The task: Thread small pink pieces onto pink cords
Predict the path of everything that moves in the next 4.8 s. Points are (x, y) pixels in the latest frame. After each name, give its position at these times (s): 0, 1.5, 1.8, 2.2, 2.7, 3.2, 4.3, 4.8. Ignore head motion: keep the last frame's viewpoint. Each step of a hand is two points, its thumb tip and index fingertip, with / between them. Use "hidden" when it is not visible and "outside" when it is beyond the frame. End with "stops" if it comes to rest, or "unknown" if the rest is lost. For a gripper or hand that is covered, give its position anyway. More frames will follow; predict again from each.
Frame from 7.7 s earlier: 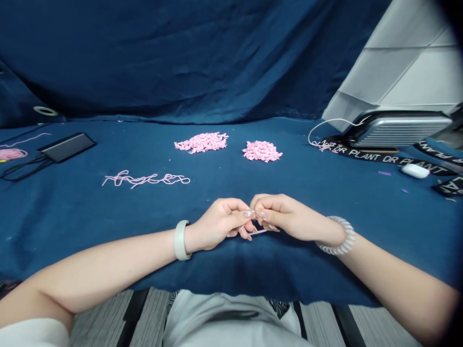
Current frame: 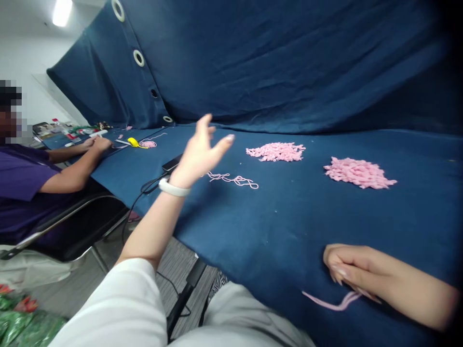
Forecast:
pink cord: (334, 306) (333, 231) (336, 238) (334, 250) (329, 243) stops
left hand: (231, 141)/(210, 117) (331, 214)/(336, 209) (326, 216)/(329, 202) (335, 222)/(328, 218) (347, 232)/(337, 234) (352, 237)/(336, 244) (350, 235)/(330, 243) (351, 235)/(327, 245)
right hand: (325, 265)/(346, 288) (347, 222)/(345, 235) (356, 221)/(349, 232) (353, 224)/(348, 235) (354, 225)/(352, 241) (346, 226)/(342, 237) (344, 228)/(344, 236) (341, 227)/(339, 234)

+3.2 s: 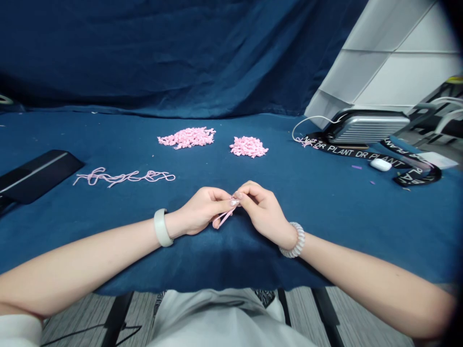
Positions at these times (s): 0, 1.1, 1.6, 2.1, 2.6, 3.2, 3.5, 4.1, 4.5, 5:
pink cord: (227, 214) (226, 214) (226, 215) (227, 215) (228, 221) (237, 209) (232, 208) (242, 200) (238, 204) (237, 205)
left hand: (240, 202)/(233, 211) (239, 200)/(230, 212) (239, 200)/(228, 214) (239, 201)/(236, 211) (241, 209)/(230, 220) (243, 210)/(241, 213) (242, 203)/(237, 209) (240, 209)/(244, 209) (239, 217)/(229, 219) (239, 233)/(233, 235)
right hand: (236, 194)/(235, 204) (234, 196)/(237, 202) (232, 196)/(234, 202) (235, 194)/(226, 202) (234, 208)/(234, 211) (242, 189)/(242, 201) (242, 190)/(243, 199) (248, 184)/(246, 191) (241, 192)/(242, 201) (235, 200)/(239, 209)

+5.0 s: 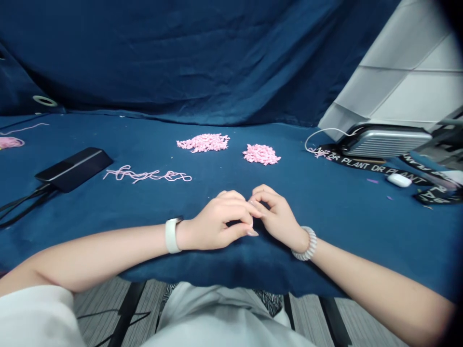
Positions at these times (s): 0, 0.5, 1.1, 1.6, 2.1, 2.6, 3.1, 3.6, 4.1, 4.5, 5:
pink cord: (252, 206) (251, 207) (251, 209) (251, 204) (249, 203) (245, 208) (247, 208) (247, 208) (250, 210) (252, 216) (253, 215)
left hand: (255, 231)/(248, 233) (249, 223)/(250, 230) (253, 228)/(252, 230) (255, 227)/(253, 227) (248, 220)/(251, 220) (230, 192)/(229, 195) (251, 211)/(246, 215) (250, 209)/(245, 216) (253, 212)/(246, 219) (256, 218)/(247, 226) (255, 217)/(247, 225)
right hand: (249, 202)/(253, 211) (252, 198)/(254, 208) (253, 199)/(255, 210) (248, 195)/(251, 206) (250, 193)/(252, 202) (254, 198)/(255, 208) (255, 194)/(245, 197) (253, 201)/(244, 201) (252, 203)/(253, 209) (251, 210)/(256, 215) (251, 208)/(257, 215)

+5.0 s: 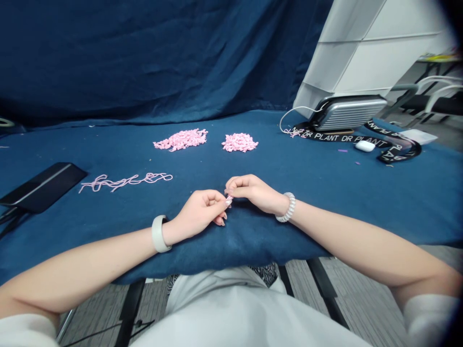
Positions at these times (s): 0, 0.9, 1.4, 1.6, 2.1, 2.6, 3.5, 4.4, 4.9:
pink cord: (229, 200) (224, 195) (228, 193) (227, 196) (226, 198) (222, 187) (218, 186) (220, 188) (223, 190)
left hand: (231, 201)/(226, 210) (228, 196)/(226, 201) (226, 200)/(230, 203) (226, 206)/(226, 213) (226, 206)/(230, 207) (223, 198)/(225, 194) (220, 188)/(219, 190) (223, 189)/(221, 190) (225, 191)/(224, 192)
right hand: (226, 193)/(233, 199) (225, 192)/(224, 194) (228, 181)/(231, 187) (227, 185)/(231, 191) (225, 194)/(232, 202) (227, 192)/(231, 198) (226, 191)/(230, 196) (227, 186)/(229, 191) (227, 186)/(229, 190)

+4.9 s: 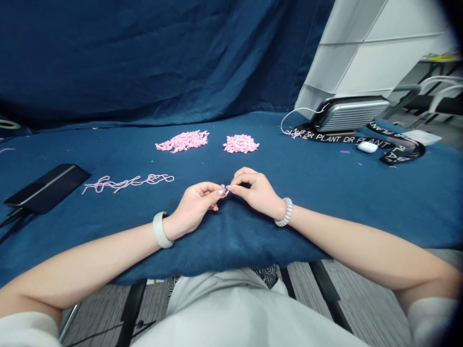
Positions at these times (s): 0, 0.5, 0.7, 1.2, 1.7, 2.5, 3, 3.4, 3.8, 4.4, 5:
pink cord: (224, 191) (225, 196) (226, 198) (227, 201) (228, 202) (225, 196) (223, 187) (222, 191) (220, 192) (224, 196) (227, 199)
left hand: (226, 193)/(225, 193) (230, 195)/(227, 195) (230, 197)/(228, 197) (233, 206)/(229, 205) (231, 207)/(226, 207) (227, 197)/(222, 198) (223, 190)/(221, 189) (222, 189)/(220, 188) (224, 188)/(220, 192) (227, 194)/(222, 197) (230, 197)/(227, 200)
right hand: (228, 188)/(230, 191) (230, 188)/(228, 193) (229, 189)/(227, 194) (224, 199)/(226, 201) (226, 181)/(229, 194) (224, 195)/(233, 203) (227, 188)/(228, 195) (225, 192)/(228, 200) (228, 194)/(224, 199) (226, 197)/(226, 200) (230, 200)/(228, 204)

